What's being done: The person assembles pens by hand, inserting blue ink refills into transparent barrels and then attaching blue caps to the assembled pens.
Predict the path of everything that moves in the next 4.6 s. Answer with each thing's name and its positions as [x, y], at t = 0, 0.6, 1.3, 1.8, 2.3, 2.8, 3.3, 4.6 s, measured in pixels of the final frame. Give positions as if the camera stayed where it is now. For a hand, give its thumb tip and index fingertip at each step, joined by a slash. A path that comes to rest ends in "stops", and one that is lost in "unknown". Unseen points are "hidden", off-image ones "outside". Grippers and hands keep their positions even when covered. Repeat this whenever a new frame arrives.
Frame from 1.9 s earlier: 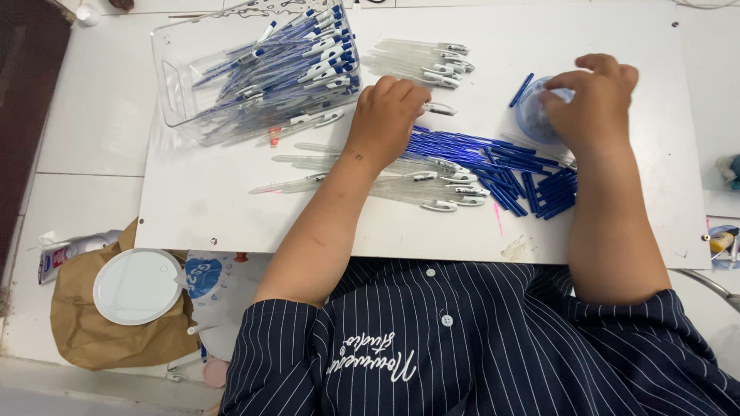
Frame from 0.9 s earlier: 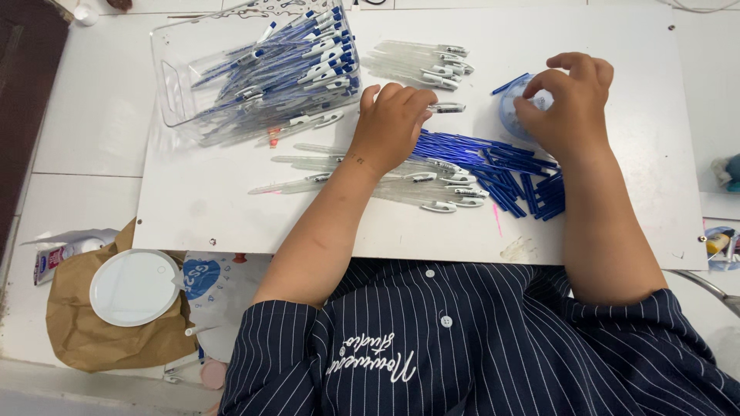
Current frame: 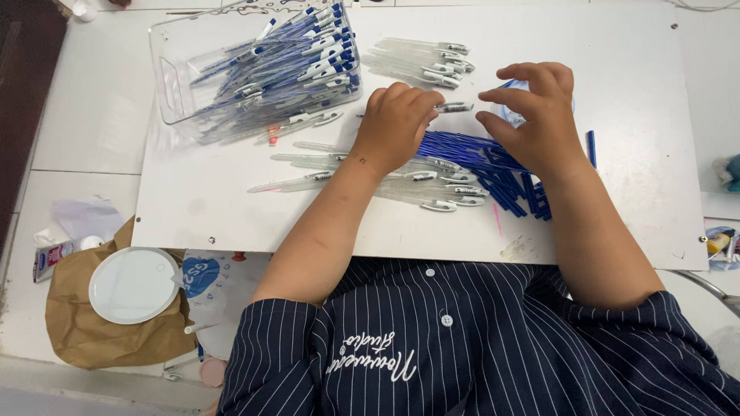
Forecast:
clear pen barrel with white clip: [449, 107] [444, 100] [436, 95] [438, 92] [439, 92] [441, 99] [442, 100] [451, 102]
short blue pen cap: [509, 84] [509, 84] [509, 84] [509, 84] [503, 94] [483, 92] [477, 99] [486, 98]
left hand: [427, 113]/[438, 109] [431, 105]/[436, 94] [420, 104]/[429, 94] [422, 103]/[430, 92] [422, 104]/[430, 93] [423, 107]/[433, 99] [421, 108]/[433, 99] [441, 107]/[445, 93]
right hand: [479, 112]/[480, 101] [476, 133]/[472, 130] [528, 86]/[523, 89] [509, 93]/[513, 60] [518, 93]/[509, 84] [503, 91]/[499, 90] [497, 92]/[495, 95] [507, 87]/[501, 91]

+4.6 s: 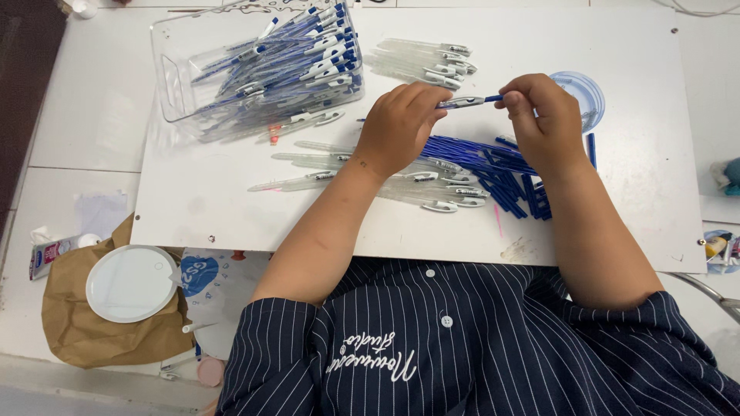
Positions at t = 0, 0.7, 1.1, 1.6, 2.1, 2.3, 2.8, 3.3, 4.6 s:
clear pen barrel with white clip: [454, 103] [461, 111] [459, 111] [463, 110] [335, 43] [332, 46] hidden hidden hidden
clear pen barrel with white clip: hidden hidden hidden hidden hidden hidden hidden [436, 84] [458, 109]
left hand: [445, 108]/[449, 93] [449, 115]/[454, 104] [449, 117]/[453, 105] [453, 119]/[457, 103] [322, 70]/[331, 46] [317, 64]/[328, 53] [400, 79]/[406, 57] [418, 100]/[429, 69] [440, 107]/[454, 101]
right hand: [510, 88]/[504, 93] [492, 99]/[493, 109] [490, 100]/[493, 99] [493, 94]/[491, 92] [596, 66]/[583, 62] [604, 64]/[596, 64] [576, 73]/[582, 70] [544, 98]/[545, 85] [487, 107]/[485, 110]

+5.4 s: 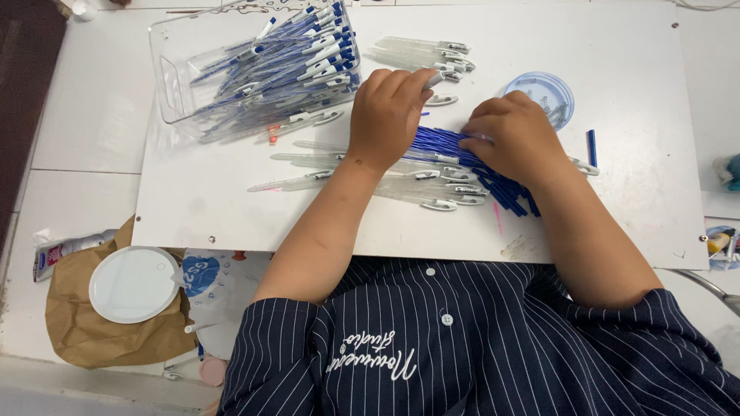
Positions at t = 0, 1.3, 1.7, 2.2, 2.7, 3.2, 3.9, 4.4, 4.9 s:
clear pen barrel with white clip: [432, 80] [444, 99] [430, 79] [443, 92] [459, 111] [465, 118] [452, 107] [462, 110] [461, 113]
short blue pen cap: hidden hidden hidden hidden [479, 114] [481, 108] [485, 100] [488, 100] hidden
left hand: [426, 89]/[432, 73] [424, 98]/[440, 92] [424, 90]/[425, 81] [428, 100]/[441, 91] [443, 111]/[459, 104] [454, 119]/[456, 116] [447, 115]/[439, 109] [453, 124]/[457, 101] [447, 120]/[458, 104]
right hand: [462, 143]/[463, 131] [514, 92]/[511, 95] [501, 124]/[504, 123] [497, 133]/[496, 134] [480, 118]/[478, 112] [467, 119]/[466, 109] [501, 95]/[492, 102] [492, 98]/[483, 104] [492, 96]/[488, 106]

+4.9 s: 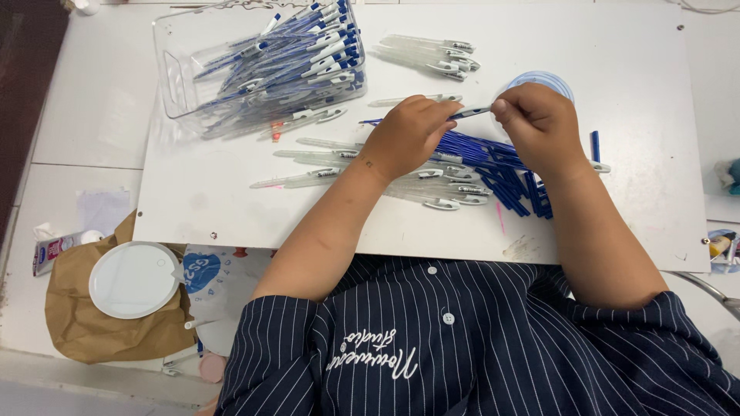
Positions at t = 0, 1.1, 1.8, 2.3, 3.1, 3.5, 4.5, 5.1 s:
clear pen barrel with white clip: [466, 113] [464, 85] hidden hidden hidden hidden hidden hidden
clear pen barrel with white clip: [416, 98] [416, 98] [416, 98] [437, 107] [444, 97] [442, 101] [443, 104] [454, 109]
left hand: [452, 120]/[463, 104] [427, 93]/[454, 76] [398, 71]/[415, 56] [410, 106]/[416, 106] [422, 107]/[423, 104] [420, 108]/[425, 106] [423, 111]/[427, 108] [428, 111]/[437, 111]
right hand: [497, 97]/[493, 107] [520, 80]/[502, 100] [559, 75]/[558, 79] [531, 99]/[537, 97] [540, 91]/[540, 87] [529, 96]/[527, 93] [539, 95]/[543, 91] [505, 102]/[497, 103]

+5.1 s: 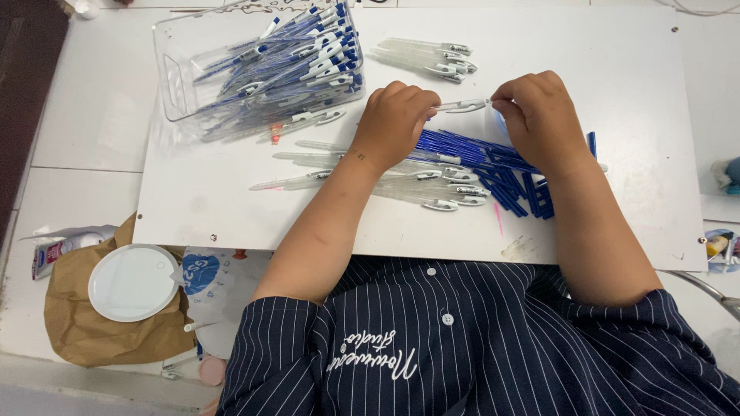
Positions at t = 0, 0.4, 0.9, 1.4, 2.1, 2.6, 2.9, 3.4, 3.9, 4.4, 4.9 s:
clear pen barrel with white clip: [451, 107] [455, 116] [441, 68] [441, 70] [451, 92] [455, 96] [458, 100] [455, 97] [454, 98] [464, 114] [463, 115]
thin blue ink refill: hidden hidden hidden [449, 121] [531, 73] [522, 77] [482, 95] [470, 92] [470, 93] hidden hidden
short blue pen cap: hidden hidden hidden hidden hidden hidden hidden hidden [512, 109] [497, 109] hidden
left hand: [426, 111]/[435, 111] [433, 116]/[439, 116] [421, 93]/[426, 81] [415, 93]/[425, 82] [433, 101]/[435, 101] [437, 104]/[439, 106] [439, 108]/[441, 107] [438, 105]/[438, 107] [436, 106]/[437, 107] [446, 118]/[447, 122] [445, 118]/[447, 120]
right hand: [502, 102]/[495, 103] [490, 107]/[487, 106] [466, 149]/[463, 140] [480, 116]/[478, 113] [602, 50]/[587, 69] [586, 56]/[571, 68] [503, 107]/[496, 93] [495, 156]/[500, 149] [518, 104]/[514, 100] [501, 107]/[491, 103] [505, 107]/[486, 102]

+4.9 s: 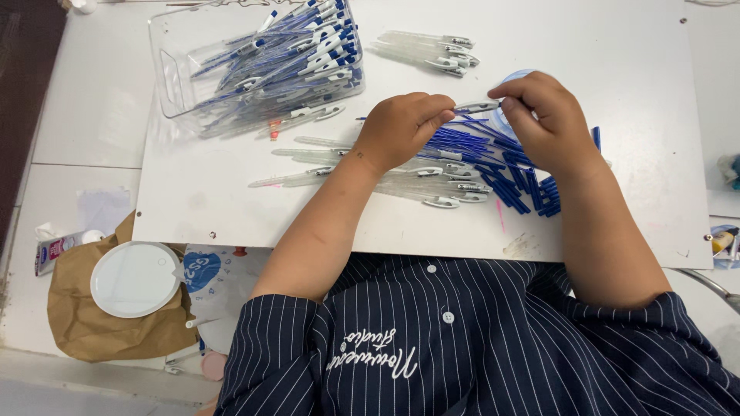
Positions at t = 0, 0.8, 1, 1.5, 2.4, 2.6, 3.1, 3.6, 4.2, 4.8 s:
clear pen barrel with white clip: [467, 110] [465, 106] [465, 105] [417, 50] hidden hidden hidden hidden hidden hidden
clear pen barrel with white clip: [435, 154] [435, 154] [435, 154] [435, 154] [435, 154] [443, 153] [454, 121] [450, 108] [456, 109] [458, 104]
left hand: [448, 113]/[450, 115] [451, 116]/[452, 107] [452, 117]/[452, 107] [404, 62]/[406, 43] [443, 132]/[439, 127] [437, 154]/[425, 152] [443, 122]/[433, 122] [441, 116]/[443, 108] [446, 118]/[447, 107] [445, 112]/[446, 105]
right hand: [509, 102]/[490, 96] [508, 96]/[504, 108] [504, 96]/[504, 108] [580, 61]/[578, 53] [555, 73]/[551, 72] [551, 77]/[551, 74] [522, 95]/[526, 90] [529, 85]/[525, 82] [491, 106]/[487, 108] [480, 110]/[480, 98]

